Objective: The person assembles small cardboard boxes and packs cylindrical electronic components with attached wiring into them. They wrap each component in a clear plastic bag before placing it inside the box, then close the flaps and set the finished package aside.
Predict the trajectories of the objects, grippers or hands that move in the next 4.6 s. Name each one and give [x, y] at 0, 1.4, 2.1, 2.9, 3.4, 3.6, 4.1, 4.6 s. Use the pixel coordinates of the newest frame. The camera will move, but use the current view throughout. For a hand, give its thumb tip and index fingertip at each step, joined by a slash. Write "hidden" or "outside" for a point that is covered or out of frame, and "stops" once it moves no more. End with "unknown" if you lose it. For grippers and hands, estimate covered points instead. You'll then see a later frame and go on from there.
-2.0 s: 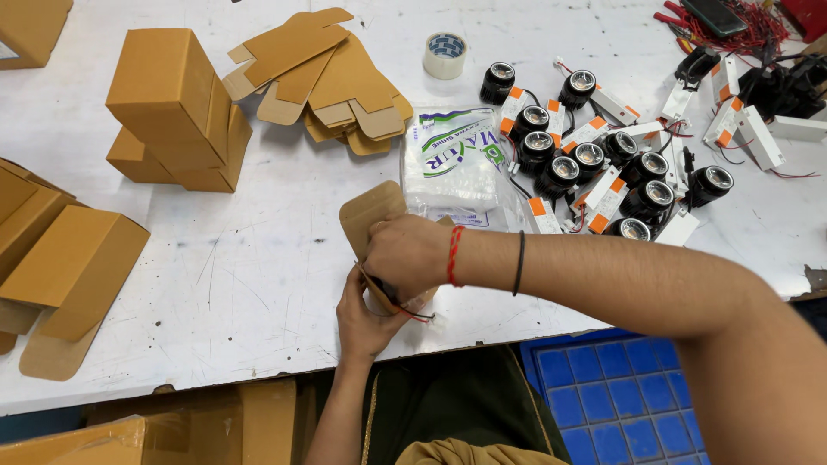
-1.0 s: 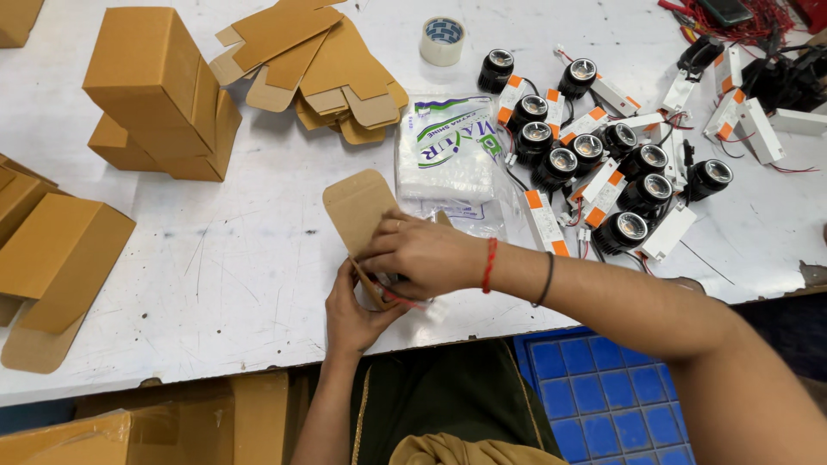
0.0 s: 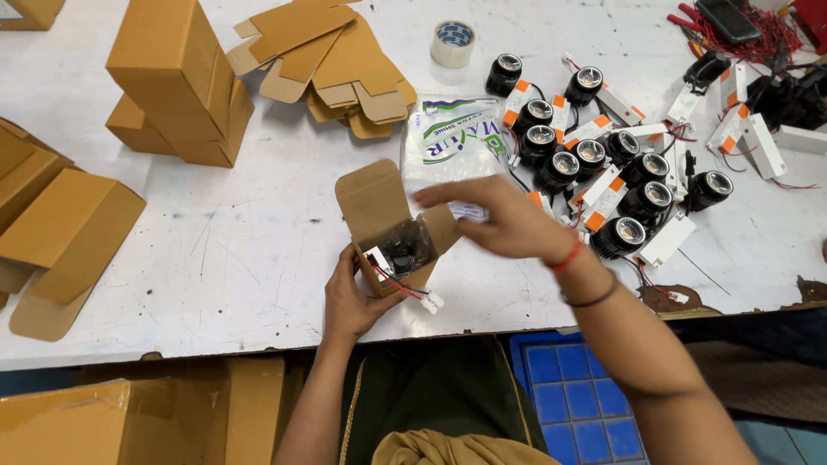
left hand: [407, 292]/[362, 240] [404, 294]/[377, 241] [396, 261]/[363, 228] [386, 265]/[363, 246] [379, 275]/[360, 248] [349, 243]/[365, 233] [383, 261]/[398, 251] [400, 310]/[394, 251]
right hand: [458, 232]/[419, 209] [425, 236]/[408, 225] [411, 314]/[412, 289] [384, 250]/[384, 241] [445, 244]/[433, 237] [473, 204]/[444, 202] [421, 247]/[419, 241] [432, 303]/[409, 255]

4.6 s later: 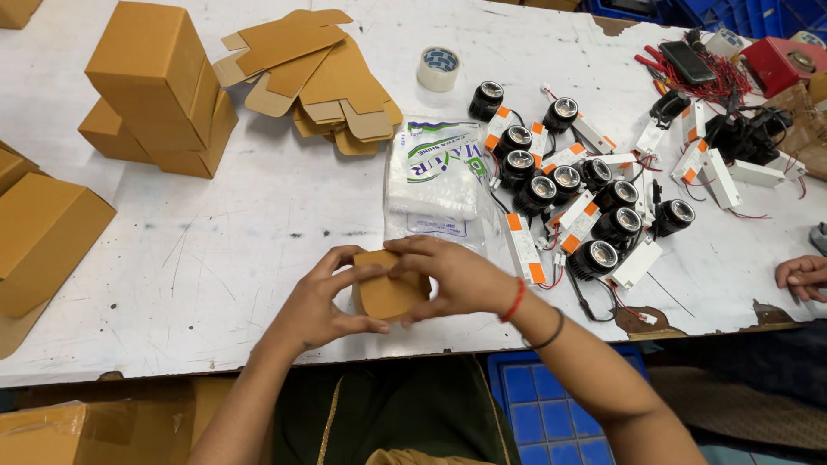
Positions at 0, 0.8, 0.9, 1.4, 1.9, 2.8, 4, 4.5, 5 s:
small brown cardboard box: [390, 287] [390, 287] [392, 285] [393, 288] [387, 281] [369, 313] [387, 301] [381, 292] [381, 292]
left hand: [383, 329]/[379, 269] [393, 315]/[381, 248] [389, 310]/[384, 255] [380, 299]/[365, 249] [384, 304]/[360, 266] [340, 283]/[375, 272] [380, 336]/[377, 300] [248, 299]/[277, 258] [223, 304]/[277, 271]
right hand: [416, 322]/[395, 274] [409, 306]/[388, 287] [412, 307]/[393, 289] [507, 245]/[440, 193] [523, 246]/[480, 230] [373, 290]/[384, 248] [398, 338]/[395, 279] [425, 323]/[453, 261] [443, 298]/[445, 273]

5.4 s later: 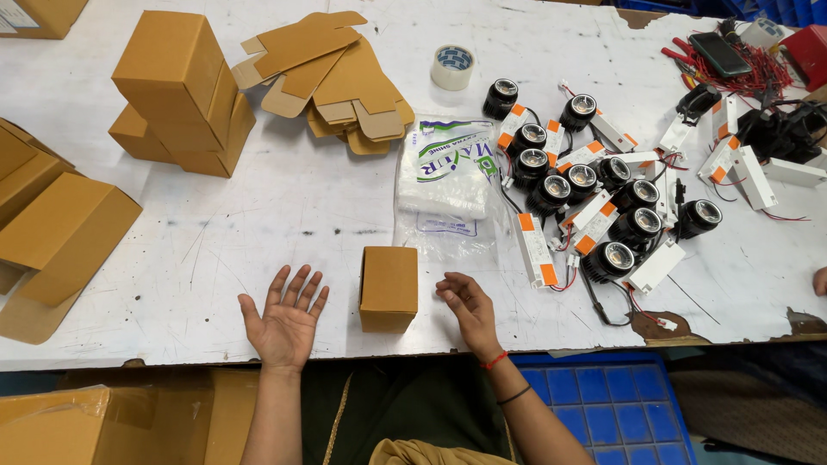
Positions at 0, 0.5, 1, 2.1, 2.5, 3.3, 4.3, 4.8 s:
small brown cardboard box: [389, 287] [384, 274] [260, 262] [123, 99] [123, 99] [123, 99] [123, 99] hidden
small brown cardboard box: [70, 242] [70, 242] [70, 242] [70, 242] [181, 274] [320, 237] stops
small clear plastic bag: hidden hidden hidden hidden hidden hidden [457, 223] [425, 307]
left hand: [241, 293]/[291, 267] [403, 309]/[375, 247] [240, 266]/[251, 244] [123, 169]/[88, 157] [227, 252]/[180, 222] [446, 332]/[441, 317] [471, 243]/[456, 199] [438, 310]/[437, 272]
right hand: [445, 298]/[446, 273] [387, 319]/[397, 258] [434, 279]/[419, 267] [417, 293]/[413, 289] [410, 287]/[408, 283] [461, 203]/[458, 190] [462, 207]/[461, 198] [471, 297]/[467, 284]

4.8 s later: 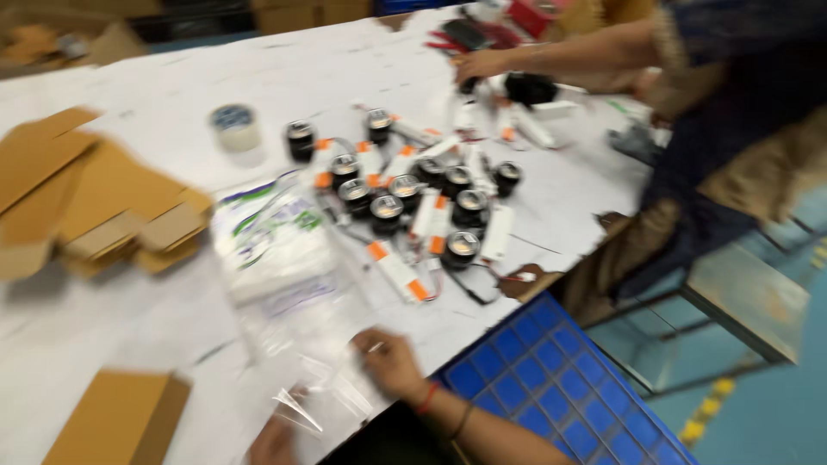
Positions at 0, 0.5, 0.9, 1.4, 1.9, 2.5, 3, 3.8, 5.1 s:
small clear plastic bag: [317, 394] [299, 377] [270, 386] [235, 396] [243, 393] [244, 395] [246, 396] [232, 408] [287, 383]
left hand: [330, 392]/[311, 351] [318, 394]/[300, 367] unknown
right hand: [362, 353]/[353, 343] [342, 367]/[344, 346] unknown

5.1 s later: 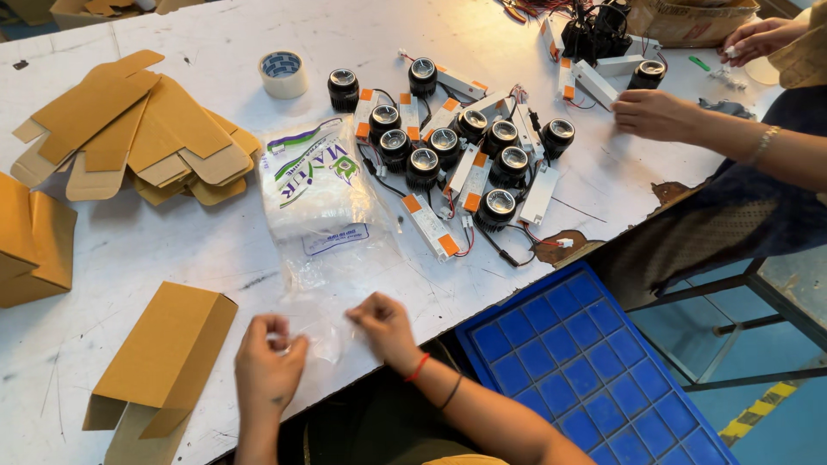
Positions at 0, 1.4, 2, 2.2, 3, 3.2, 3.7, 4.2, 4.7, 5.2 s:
black cylindrical lamp with cable: [496, 209] [688, 296] [418, 346] [392, 335] [330, 359] [333, 351] [333, 361] [305, 382] [317, 369] [233, 424]
white and orange driver module: [476, 182] [478, 185] [375, 411] [379, 429] hidden hidden hidden hidden hidden hidden
small clear plastic bag: [314, 329] [276, 330] [276, 341] [265, 324] [302, 352] [308, 338] [304, 359] [304, 368] [326, 368] [247, 431]
left hand: [306, 344]/[289, 338] [286, 326]/[261, 305] [286, 336]/[279, 311] [281, 330]/[273, 306] [339, 379]/[338, 383] [337, 377]/[332, 380] [356, 370]/[347, 367] [382, 386]/[372, 393] [348, 382]/[329, 344] [283, 427]/[254, 403]
right hand: [353, 315]/[370, 323] [728, 352]/[654, 249] [466, 332]/[383, 332] [431, 320]/[360, 319] [332, 383]/[317, 356] [362, 338]/[321, 341] [330, 383]/[313, 342] [330, 388]/[308, 343] [358, 356]/[328, 330] [356, 434]/[338, 425]

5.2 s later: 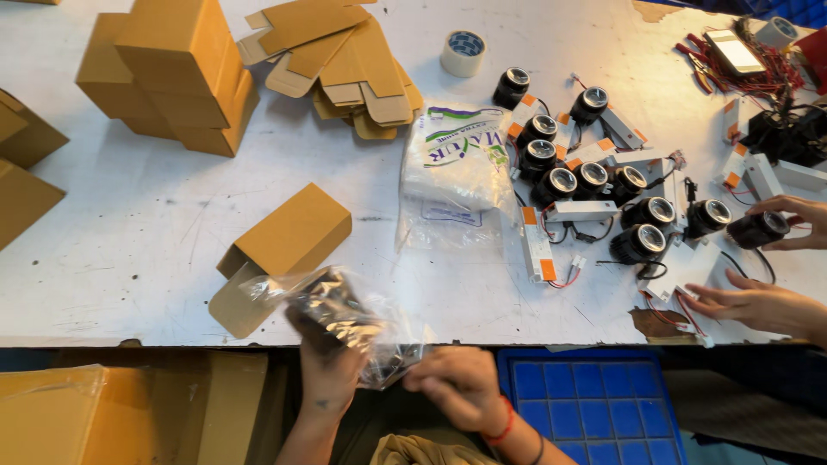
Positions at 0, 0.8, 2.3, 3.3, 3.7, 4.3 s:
small brown cardboard box: [287, 242] [354, 224] [379, 250] [412, 335] [388, 240] [373, 243]
black cylindrical lamp with cable: [331, 313] [255, 371] [313, 275] [388, 287] [302, 259] [309, 368]
white and orange driver module: hidden [381, 379] [442, 202] [430, 245] [383, 169] [431, 173]
small clear plastic bag: [342, 323] [258, 377] [316, 285] [387, 287] [309, 263] [309, 374]
left hand: [363, 336]/[346, 306] [295, 393]/[278, 365] [385, 255]/[379, 234] [384, 268]/[379, 264] [348, 202]/[373, 196] [318, 260]/[322, 248]
right hand: [432, 370]/[420, 355] [339, 268]/[382, 219] [444, 216]/[452, 182] [441, 248]/[449, 241] [430, 186]/[439, 175] [484, 164]/[485, 146]

